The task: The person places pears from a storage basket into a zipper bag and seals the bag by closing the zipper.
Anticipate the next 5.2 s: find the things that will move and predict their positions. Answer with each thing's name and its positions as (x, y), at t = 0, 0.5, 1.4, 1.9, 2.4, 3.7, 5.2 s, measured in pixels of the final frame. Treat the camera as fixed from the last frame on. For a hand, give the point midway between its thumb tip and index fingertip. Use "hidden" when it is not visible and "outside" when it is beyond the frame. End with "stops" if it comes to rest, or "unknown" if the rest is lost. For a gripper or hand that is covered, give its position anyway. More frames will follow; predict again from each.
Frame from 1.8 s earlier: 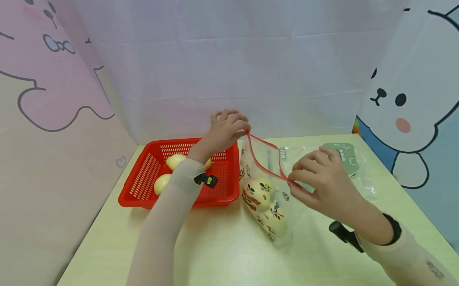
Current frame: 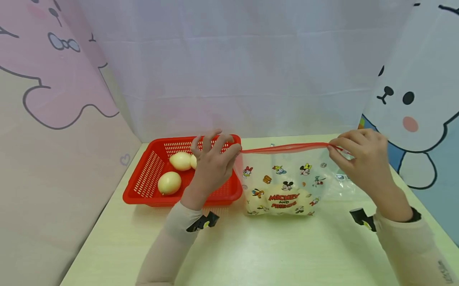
Mickey zipper bag of pears: (284, 180) (284, 180) (285, 179) (285, 180) (287, 180) (292, 184) (290, 186)
left hand: (237, 150) (238, 152) (239, 152) (239, 151) (280, 149) (332, 148) (312, 151)
right hand: (330, 147) (330, 149) (350, 148) (350, 148) (347, 150) (342, 151) (347, 150)

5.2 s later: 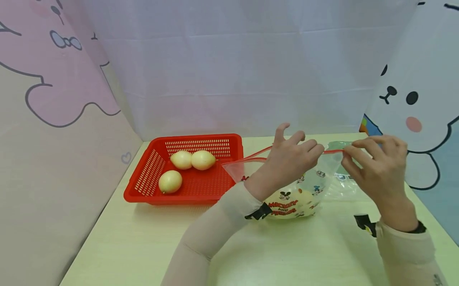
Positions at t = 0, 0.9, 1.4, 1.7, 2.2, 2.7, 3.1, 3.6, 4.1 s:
Mickey zipper bag of pears: (290, 186) (286, 183) (287, 183) (288, 182) (286, 181) (285, 182) (284, 190) (284, 200) (286, 196)
left hand: (312, 151) (273, 153) (253, 154) (240, 152) (228, 150) (232, 156) (241, 169) (253, 194) (259, 186)
right hand: (348, 151) (352, 151) (354, 152) (354, 151) (354, 152) (353, 156) (328, 173) (313, 186) (319, 181)

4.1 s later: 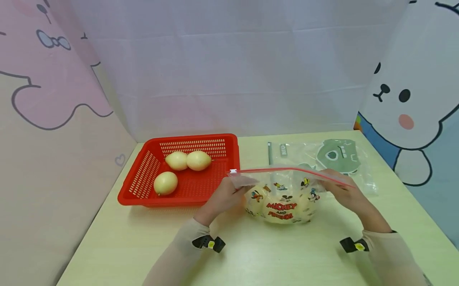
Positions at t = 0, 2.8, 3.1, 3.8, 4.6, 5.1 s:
Mickey zipper bag of pears: (283, 197) (360, 191) (369, 189) stops
clear zipper bag with green print: (321, 163) (321, 163) (321, 163) (313, 168) (296, 165) (280, 165)
left hand: (255, 186) (314, 187) (295, 180) (278, 190) (277, 171) (269, 149)
right hand: (315, 180) (385, 159) unknown

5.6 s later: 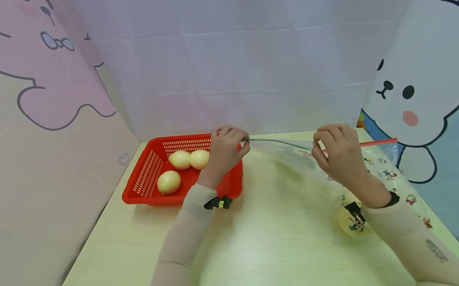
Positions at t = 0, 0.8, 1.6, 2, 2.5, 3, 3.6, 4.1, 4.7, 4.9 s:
clear zipper bag with green print: (294, 159) (295, 166) (296, 169) (295, 174) (296, 176) (295, 174) (291, 170) (291, 174) stops
left hand: (246, 139) (252, 142) (260, 150) (264, 155) (265, 155) (267, 169) (243, 169) (236, 171) (236, 174) (239, 175)
right hand: (315, 141) (301, 157) (281, 160) (282, 164) (280, 164) (284, 161) (305, 147) (312, 151) (306, 159) (299, 162)

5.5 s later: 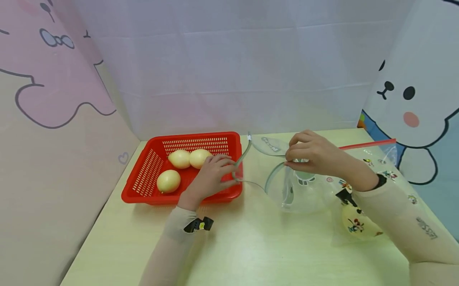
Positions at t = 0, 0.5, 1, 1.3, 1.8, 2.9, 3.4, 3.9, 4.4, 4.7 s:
pale yellow pear: (200, 158) (200, 158) (200, 158) (204, 161) (204, 161) (220, 148) (253, 170) (274, 183) (275, 190) (308, 185)
left hand: (237, 178) (216, 160) (201, 152) (203, 157) (204, 159) (214, 147) (239, 161) (263, 175) (262, 181) (259, 178)

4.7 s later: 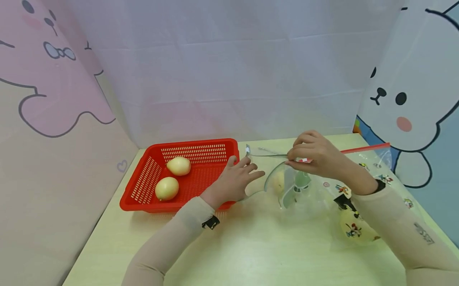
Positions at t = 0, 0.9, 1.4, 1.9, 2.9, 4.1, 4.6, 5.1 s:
pale yellow pear: (179, 166) (179, 166) (179, 166) (179, 166) (181, 165) (212, 148) (243, 170) (257, 177)
left hand: (256, 183) (247, 172) (218, 152) (193, 153) (183, 165) (213, 153) (245, 170) (259, 179)

